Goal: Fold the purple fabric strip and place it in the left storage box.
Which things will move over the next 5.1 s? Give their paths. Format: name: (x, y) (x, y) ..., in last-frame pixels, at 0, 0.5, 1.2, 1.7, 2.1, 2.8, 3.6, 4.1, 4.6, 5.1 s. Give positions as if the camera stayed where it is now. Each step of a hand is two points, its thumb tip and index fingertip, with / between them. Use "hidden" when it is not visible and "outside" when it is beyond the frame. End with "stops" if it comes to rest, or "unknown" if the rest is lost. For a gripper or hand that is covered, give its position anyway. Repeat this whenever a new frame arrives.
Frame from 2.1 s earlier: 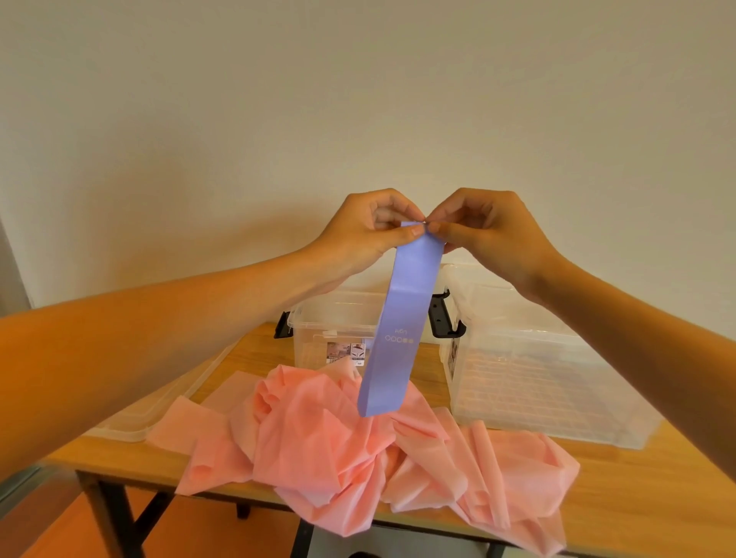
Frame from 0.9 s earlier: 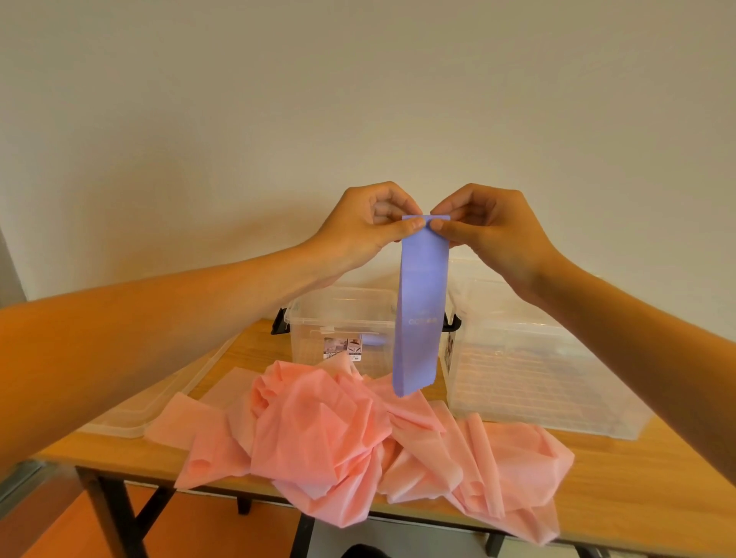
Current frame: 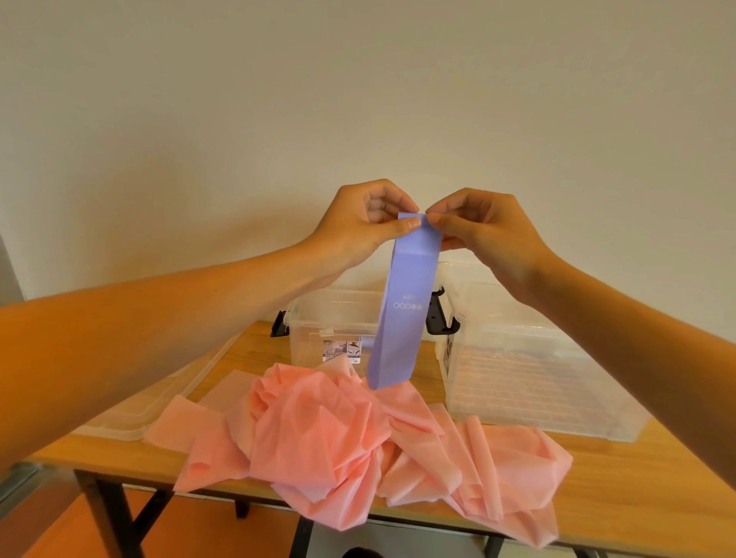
purple fabric strip: (406, 299) (414, 291) (398, 290) (411, 292) (423, 283) (422, 278) (409, 271) (416, 270) (410, 260) (407, 256)
right hand: (433, 220)/(430, 220) (433, 229)/(430, 222) (432, 227)/(430, 229) (429, 231)/(432, 221) (435, 223)/(431, 223) (434, 224)/(431, 219) (436, 228)/(433, 214) (434, 221)/(433, 213) (435, 221)/(445, 207) (438, 219)/(441, 214)

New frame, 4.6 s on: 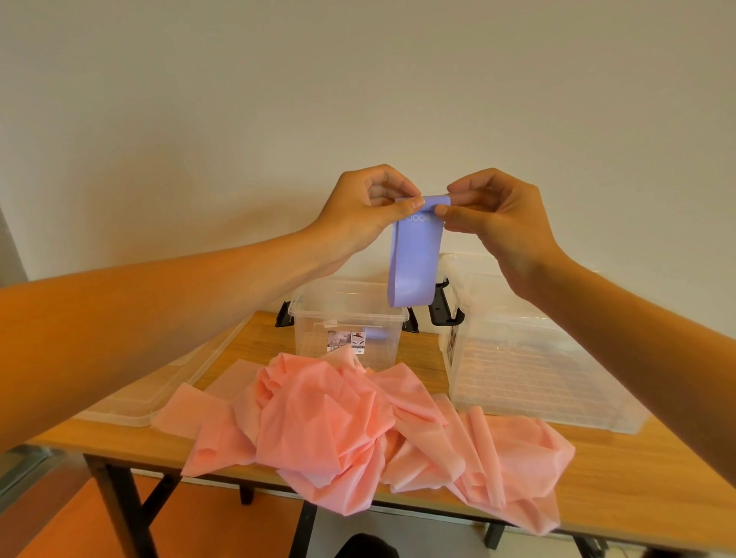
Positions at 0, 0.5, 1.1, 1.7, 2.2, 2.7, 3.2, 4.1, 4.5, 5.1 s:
purple fabric strip: (416, 250) (413, 246) (419, 251) (429, 246) (426, 253) (417, 275) (413, 267) (421, 263) stops
left hand: (416, 204)/(413, 198) (416, 205)/(411, 196) (416, 204)/(414, 201) (420, 206)/(415, 200) (418, 221)/(415, 208) (412, 249)/(411, 235) (407, 247)/(405, 232) (412, 248)/(413, 240) (416, 252)/(418, 236) (410, 262)/(415, 244)
right hand: (442, 211)/(452, 196) (444, 209)/(448, 204) (441, 204)/(440, 201) (442, 205)/(443, 200) (442, 219)/(448, 209) (438, 249)/(437, 247) (436, 248)/(435, 244) (436, 259)/(435, 246) (436, 252)/(433, 247) (429, 257)/(425, 256)

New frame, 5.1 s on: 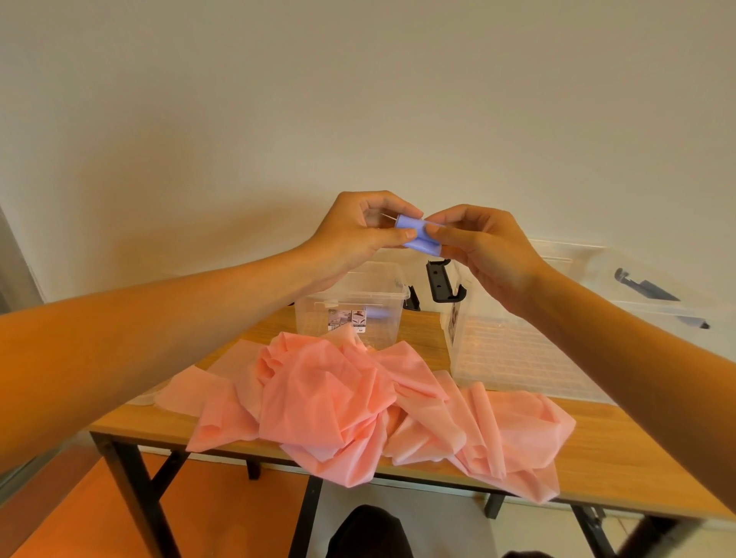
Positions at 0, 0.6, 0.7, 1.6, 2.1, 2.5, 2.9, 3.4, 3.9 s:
purple fabric strip: (419, 234) (413, 229) (411, 230) (360, 234) (352, 244) (356, 261) (358, 267) (359, 286) (360, 299)
left hand: (410, 236)/(415, 217) (403, 234)/(405, 218) (402, 235)/(404, 221) (352, 243)/(352, 229) (348, 251)/(353, 238) (351, 265)/(359, 254) (355, 270)/(362, 262) (357, 288)/(360, 282) (365, 296)/(359, 301)
right hand: (430, 230)/(426, 230) (420, 232)/(419, 228) (418, 236)/(418, 228) (368, 244)/(368, 233) (359, 251)/(360, 244) (360, 268)/(363, 262) (363, 276)/(370, 263) (361, 287)/(372, 265) (365, 287)/(374, 269)

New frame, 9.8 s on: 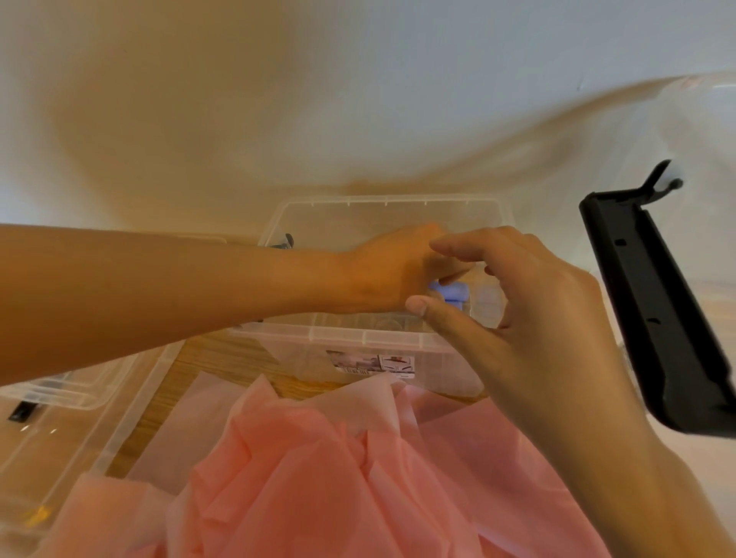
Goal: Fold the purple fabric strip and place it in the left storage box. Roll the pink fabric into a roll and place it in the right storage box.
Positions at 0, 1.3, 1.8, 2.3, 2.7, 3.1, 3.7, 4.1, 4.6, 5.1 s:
long pink fabric: (477, 495) (477, 495) (477, 495) (477, 495) (477, 495) (600, 524) outside hidden hidden outside
left hand: (424, 284)/(435, 277) outside/(334, 481) unknown
right hand: (412, 301)/(429, 254) outside/(361, 479) outside outside outside outside unknown

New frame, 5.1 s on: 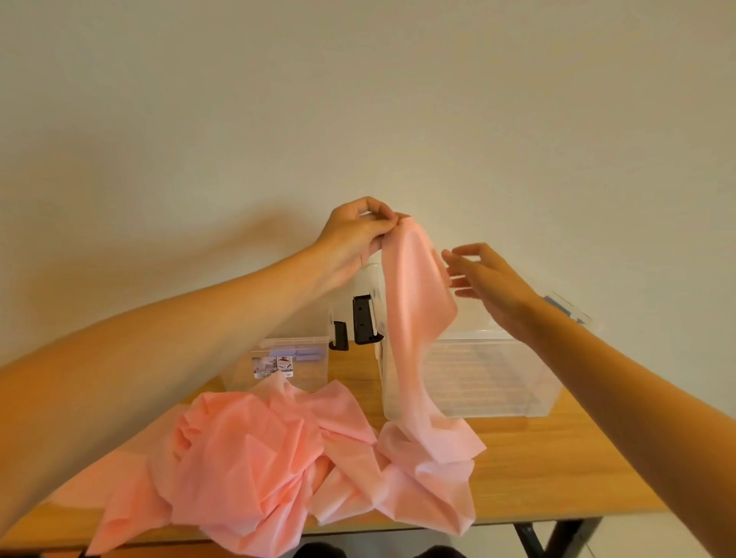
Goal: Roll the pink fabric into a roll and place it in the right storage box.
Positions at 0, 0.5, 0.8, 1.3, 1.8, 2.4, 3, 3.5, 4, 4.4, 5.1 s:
long pink fabric: (414, 339) (432, 363) (451, 365) (449, 358) (410, 381) (426, 379) (428, 379) (431, 383) (383, 340) (393, 334) (384, 336)
left hand: (393, 228)/(393, 222) (388, 256)/(395, 246) (391, 294)/(372, 290) (418, 332)/(378, 299) (391, 267)/(385, 234) (404, 211)/(395, 185) (382, 385)/(386, 371) (442, 363)/(438, 352) (418, 244)/(422, 252) (447, 233)/(448, 243) (394, 206)/(394, 219)
right hand: (442, 255)/(450, 253) (437, 289)/(444, 255) (438, 269)/(441, 226) (449, 246)/(463, 193) (452, 294)/(453, 266) (436, 357)/(453, 354) (465, 251)/(475, 235) (483, 232)/(487, 210) (487, 250)/(483, 259) (463, 257)/(449, 290) (485, 235)/(474, 236)

